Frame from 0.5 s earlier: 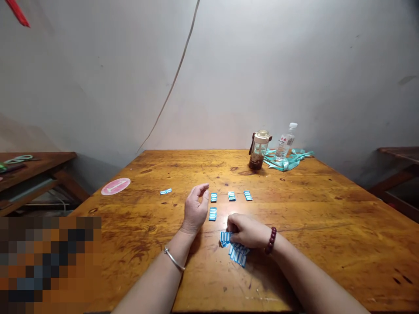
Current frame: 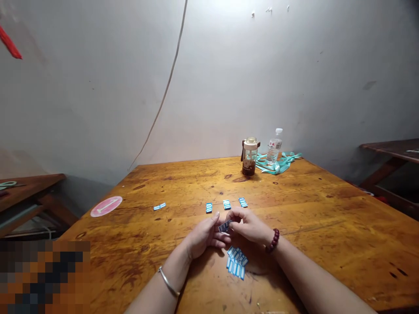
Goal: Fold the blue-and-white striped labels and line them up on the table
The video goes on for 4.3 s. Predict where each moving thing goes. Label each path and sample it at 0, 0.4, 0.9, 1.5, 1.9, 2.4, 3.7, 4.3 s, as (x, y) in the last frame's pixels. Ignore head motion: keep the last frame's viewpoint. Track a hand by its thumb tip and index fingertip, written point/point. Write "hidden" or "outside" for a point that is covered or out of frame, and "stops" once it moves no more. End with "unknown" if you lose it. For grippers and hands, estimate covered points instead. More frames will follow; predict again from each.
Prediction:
stack of blue-and-white labels: (225, 228) (223, 220) (221, 220) (221, 222) (221, 223) (221, 224) (220, 220) (222, 214)
right hand: (232, 225)/(229, 226) (227, 216)/(224, 215) (226, 215)/(225, 215) (227, 216)/(222, 216) (230, 215)/(228, 220) (229, 218)/(222, 216) (226, 214)/(225, 218) (228, 215)/(220, 207)

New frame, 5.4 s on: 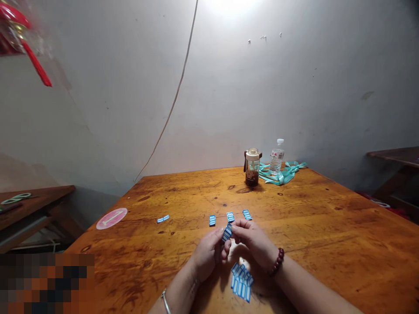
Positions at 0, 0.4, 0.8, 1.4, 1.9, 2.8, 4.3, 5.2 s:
stack of blue-and-white labels: (227, 232) (239, 234) (236, 235) (236, 240) stops
stack of blue-and-white labels: (242, 282) (242, 282) (242, 282) (244, 286) (246, 289) (228, 231) stops
left hand: (224, 228)/(232, 238) (211, 218)/(217, 221) (222, 228)/(225, 230) unknown
right hand: (233, 225)/(235, 233) (241, 226)/(242, 231) (239, 227)/(238, 232) (243, 219)/(240, 220) (240, 220)/(238, 219) (229, 229)/(233, 234) (231, 236)/(233, 233) (227, 233)/(227, 228)

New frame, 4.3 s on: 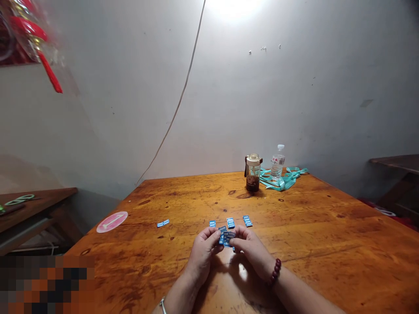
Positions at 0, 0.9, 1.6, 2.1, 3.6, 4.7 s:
stack of blue-and-white labels: (227, 237) (227, 237) (226, 241) (225, 242) (228, 234) (257, 240)
left hand: (221, 231)/(221, 234) (228, 235)/(230, 240) (223, 234)/(230, 241) (221, 233)/(229, 242) (226, 232)/(229, 240) (217, 227)/(219, 229)
right hand: (231, 242)/(233, 240) (227, 239)/(227, 234) (230, 237)/(227, 231) (231, 236)/(230, 240) (231, 233)/(227, 237) (258, 233)/(259, 236)

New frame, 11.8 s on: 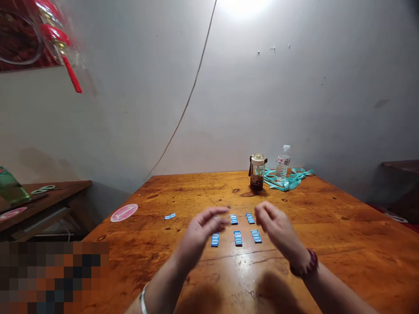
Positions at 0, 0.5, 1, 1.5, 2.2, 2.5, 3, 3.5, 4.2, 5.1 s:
stack of blue-and-white labels: (256, 235) (256, 235) hidden hidden hidden (240, 237) hidden hidden hidden hidden
stack of blue-and-white labels: (217, 221) (217, 221) (217, 221) (217, 221) (220, 228) (222, 231) hidden hidden hidden hidden
stack of blue-and-white labels: (249, 218) (249, 218) (249, 218) (244, 221) (236, 224) (232, 226) hidden hidden hidden hidden
stack of blue-and-white labels: (215, 240) (215, 240) (215, 240) (215, 240) (222, 242) (225, 243) hidden hidden hidden hidden
left hand: (218, 220)/(225, 214) (213, 216)/(212, 207) (231, 232)/(225, 217) (216, 217)/(210, 204) (233, 227)/(225, 215) (221, 218)/(217, 210) (224, 218)/(219, 210) (229, 228)/(229, 217) (226, 234)/(228, 237) (218, 248)/(218, 245)
right hand: (258, 212)/(259, 221) (253, 215)/(255, 207) (234, 232)/(233, 217) (243, 216)/(244, 201) (236, 227)/(237, 215) (241, 225)/(238, 214) (239, 223)/(237, 211) (252, 272)/(241, 236) (238, 234)/(236, 234) (234, 251)/(231, 243)

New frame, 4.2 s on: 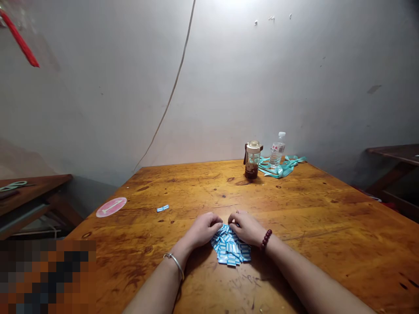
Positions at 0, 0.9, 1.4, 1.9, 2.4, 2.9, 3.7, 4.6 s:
blue-and-white striped label: hidden hidden (215, 227) (223, 214) (217, 213) (218, 216) (223, 215) (217, 213)
blue-and-white striped label: hidden hidden (222, 229) (228, 217) (226, 217) (230, 213) (226, 217) (228, 219)
left hand: (221, 224)/(223, 226) (212, 238)/(213, 234) (219, 234)/(217, 234) (221, 224)/(224, 219) (217, 213)/(218, 216) (219, 215)/(217, 218) (226, 218)/(226, 219) (218, 213)/(219, 216)
right hand: (233, 222)/(231, 223) (229, 239)/(226, 231) (228, 220)/(229, 228) (228, 216)/(232, 223) (227, 218)/(229, 223) (230, 214)/(233, 218) (228, 217)/(231, 223) (230, 218)/(234, 224)

